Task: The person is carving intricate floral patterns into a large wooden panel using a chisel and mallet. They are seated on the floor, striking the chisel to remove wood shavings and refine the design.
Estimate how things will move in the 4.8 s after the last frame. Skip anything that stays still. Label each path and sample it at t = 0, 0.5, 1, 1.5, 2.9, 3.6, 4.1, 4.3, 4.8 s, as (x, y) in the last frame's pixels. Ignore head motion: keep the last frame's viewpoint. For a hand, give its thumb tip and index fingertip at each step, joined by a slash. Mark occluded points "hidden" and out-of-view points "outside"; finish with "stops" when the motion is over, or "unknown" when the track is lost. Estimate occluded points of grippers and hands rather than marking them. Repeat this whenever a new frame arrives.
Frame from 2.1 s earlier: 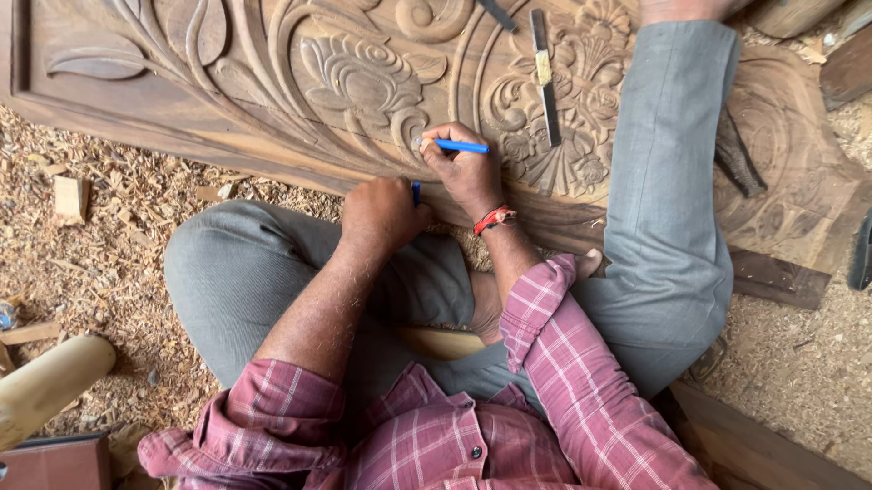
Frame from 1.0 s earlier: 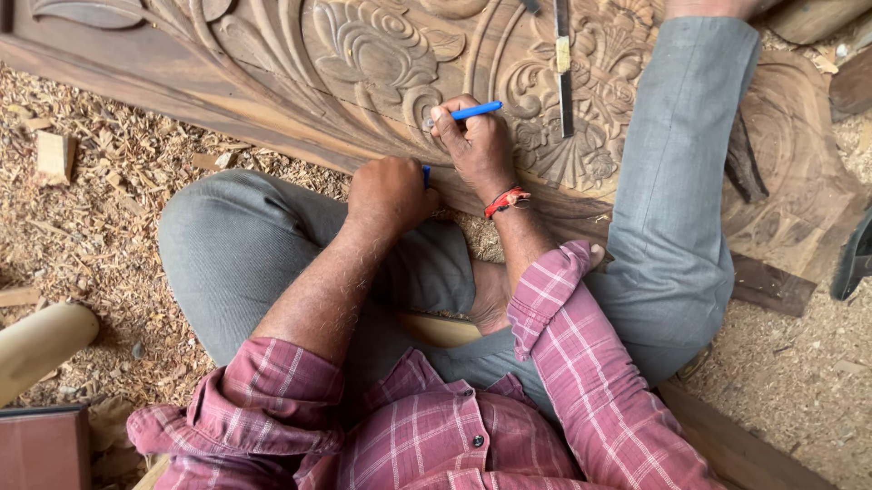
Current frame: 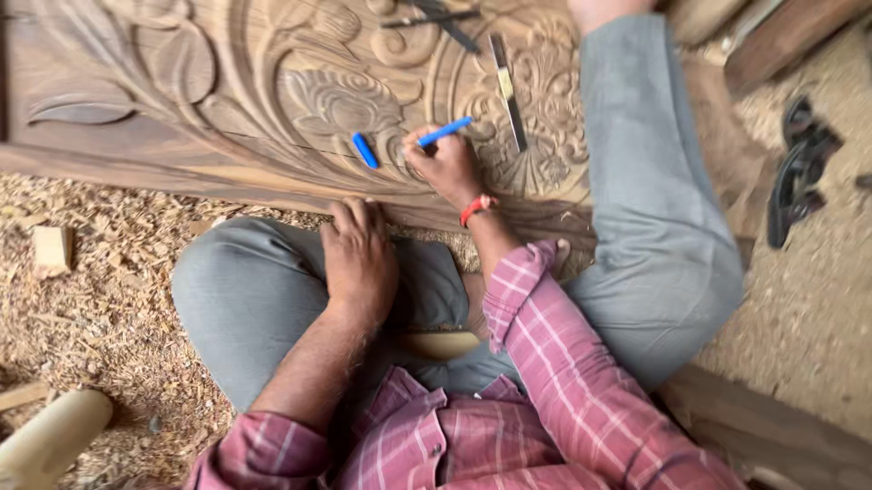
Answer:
blue pen: (440, 133) (433, 141) (434, 144) (424, 143) (437, 113) (443, 131) (398, 130) (397, 134) (401, 158)
left hand: (381, 236)/(362, 205) (376, 219)/(367, 213) (374, 219)/(355, 207) (374, 216)/(359, 209) (371, 218)/(357, 209) (372, 219)/(356, 209) (369, 213)/(356, 196) stops
right hand: (408, 148)/(410, 144) (404, 160)/(405, 152) (405, 146)/(409, 139) (397, 145)/(398, 137) (409, 122)/(409, 114) (410, 134)/(411, 126) (369, 131)/(372, 126) (369, 136)/(374, 130) (374, 156)/(376, 149)

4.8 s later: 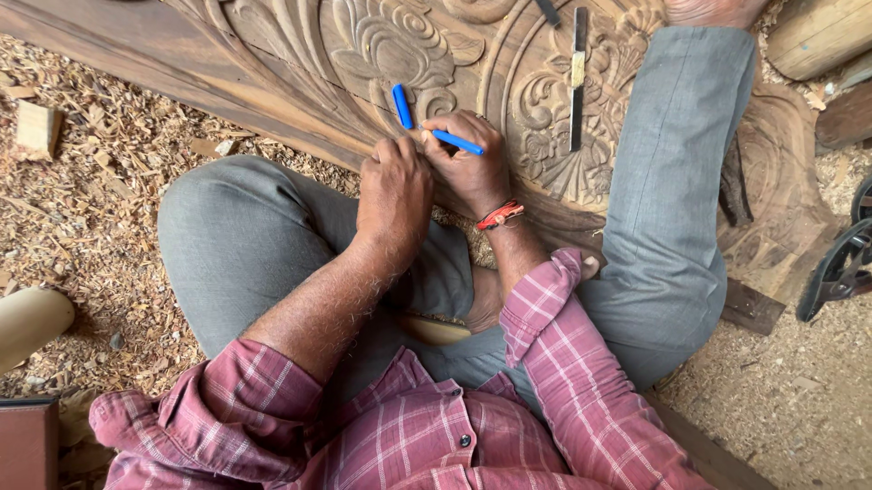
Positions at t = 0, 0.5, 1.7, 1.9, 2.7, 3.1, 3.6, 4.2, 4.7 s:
blue pen: (455, 142) (464, 159) (418, 95) (443, 83) (469, 87) (464, 105) (448, 108) (378, 41) (381, 33)
left hand: (409, 189)/(397, 169) (392, 171)/(382, 152) (454, 87)/(443, 79) (468, 71)/(458, 61) (481, 66)/(469, 66) (480, 84)/(466, 81) (465, 90)/(453, 86) (417, 21)/(411, 26) (421, 18)/(409, 25)
right hand: (427, 132)/(432, 125) (439, 148)/(444, 142) (503, 118)/(506, 130) (500, 120)/(507, 131) stops

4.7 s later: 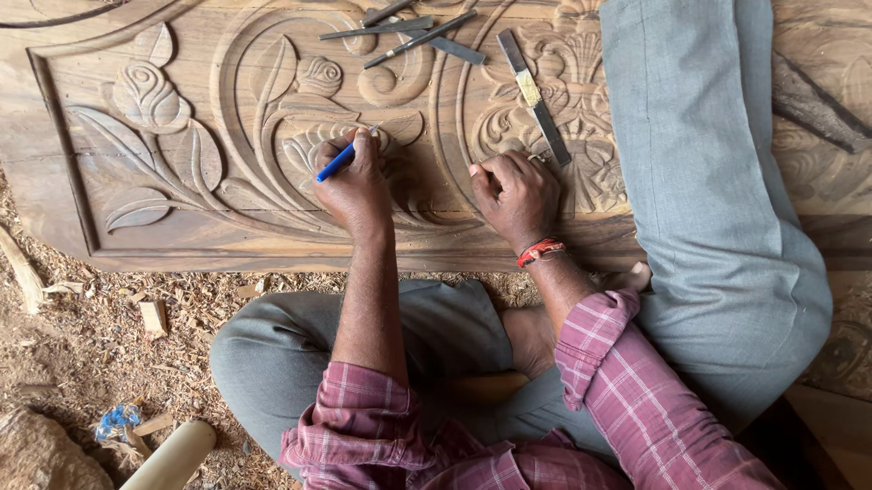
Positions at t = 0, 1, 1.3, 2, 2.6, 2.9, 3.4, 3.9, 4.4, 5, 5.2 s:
blue pen: (338, 161) (346, 130) (357, 123) (361, 133) (423, 188) (475, 202) (509, 139) (550, 136) (372, 192) (334, 184) (332, 185)
blue pen cap: (369, 199) (369, 199) (369, 199) (369, 199) (369, 199) (369, 199) (372, 193) (457, 94) stops
left hand: (363, 130)/(359, 138) (379, 114)/(380, 126) (392, 112)/(395, 126) (397, 106)/(398, 122) (439, 176)/(423, 169) (443, 227)/(451, 182) (391, 183)/(369, 202) (446, 154)/(388, 150) (267, 251)/(226, 150) (265, 256)/(214, 145) (264, 254)/(213, 145)
right hand: (475, 164)/(488, 174) (473, 164)/(484, 172) (474, 165)/(485, 174) (475, 164)/(490, 174) (465, 183)/(451, 165) (452, 186)/(454, 175) (481, 142)/(476, 135) (525, 119)/(517, 117) (343, 192)/(344, 178) (309, 187)/(307, 178) (306, 189)/(306, 179)

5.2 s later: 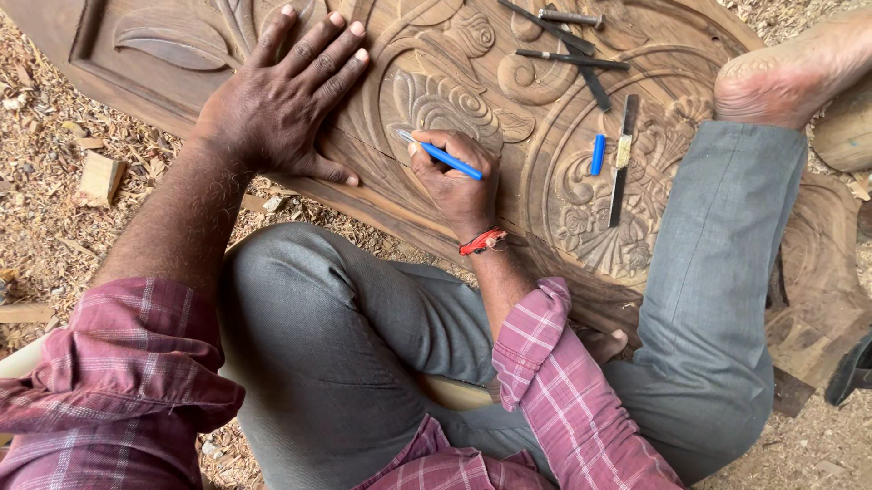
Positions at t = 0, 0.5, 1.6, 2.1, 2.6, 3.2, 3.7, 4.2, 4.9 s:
blue pen: (443, 157) (450, 158) (442, 142) (448, 143) (453, 147) (461, 153) (564, 152) (488, 189) (483, 169)
left hand: (355, 187)/(366, 47) (359, 188)/(366, 46) (362, 195)/(371, 58) (367, 192)/(373, 60) (367, 193)/(372, 62) (366, 193)/(376, 59) stops
right hand: (414, 144)/(420, 135) (422, 143)/(428, 134) (410, 136)/(413, 129) (417, 140)/(418, 133) (422, 143)/(421, 138) (433, 148)/(434, 145) (547, 133)/(542, 120) (461, 178)/(466, 170) (452, 164)/(455, 159)

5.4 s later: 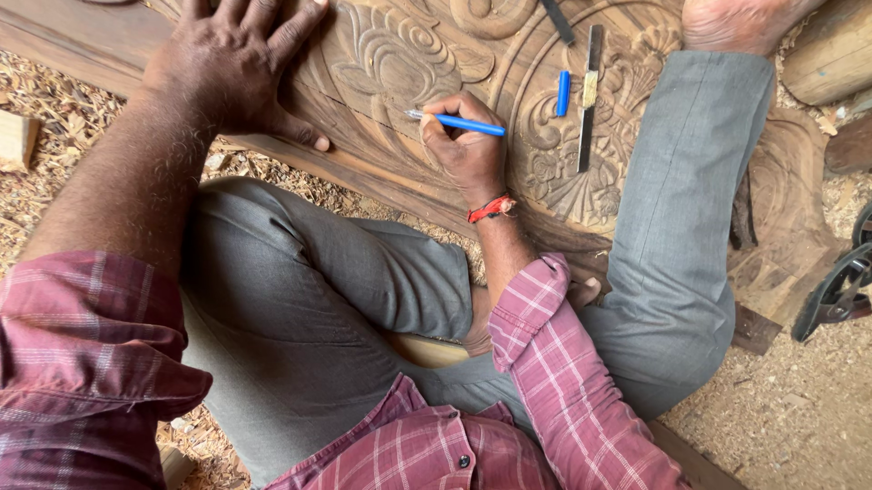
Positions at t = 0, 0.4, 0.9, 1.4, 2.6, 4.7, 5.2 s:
blue pen: (461, 122) (470, 126) (468, 125) (441, 130) (441, 156) (420, 171) (461, 178)
left hand: (327, 157)/outside (325, 160)/outside (325, 158)/outside (326, 159)/outside (320, 154)/(312, 6) (311, 155)/(293, 28) (317, 155)/(308, 7)
right hand: (428, 116)/(430, 113) (438, 119)/(441, 116) (438, 117)/(441, 115) (410, 124)/(415, 115) (415, 147)/(417, 137) (396, 162)/(396, 152) (435, 175)/(435, 169)

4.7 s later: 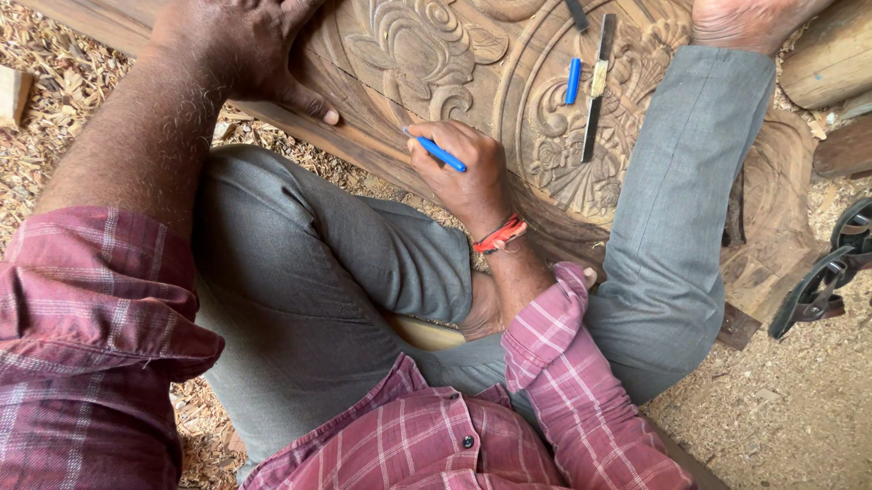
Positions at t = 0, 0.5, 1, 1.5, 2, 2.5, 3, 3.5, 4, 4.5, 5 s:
blue pen: (437, 151) (477, 160) (487, 165) (536, 169) (515, 168) (462, 170) (467, 132) (477, 78) (527, 90) (486, 112) (493, 109)
left hand: (324, 130)/outside (331, 130)/outside (327, 126)/outside (327, 126)/outside (327, 125)/outside (332, 131)/outside (332, 131)/outside (334, 129)/outside (333, 128)/outside (344, 125)/outside (346, 127)/outside
right hand: (414, 140)/(415, 130) (452, 157)/(451, 150) (463, 162)/(463, 156) (504, 152)/(500, 147) (482, 158)/(488, 155) (440, 151)/(448, 139) (439, 126)/(446, 119) (444, 84)/(451, 84) (493, 79)/(492, 72) (456, 96)/(464, 87) (466, 89)/(476, 78)

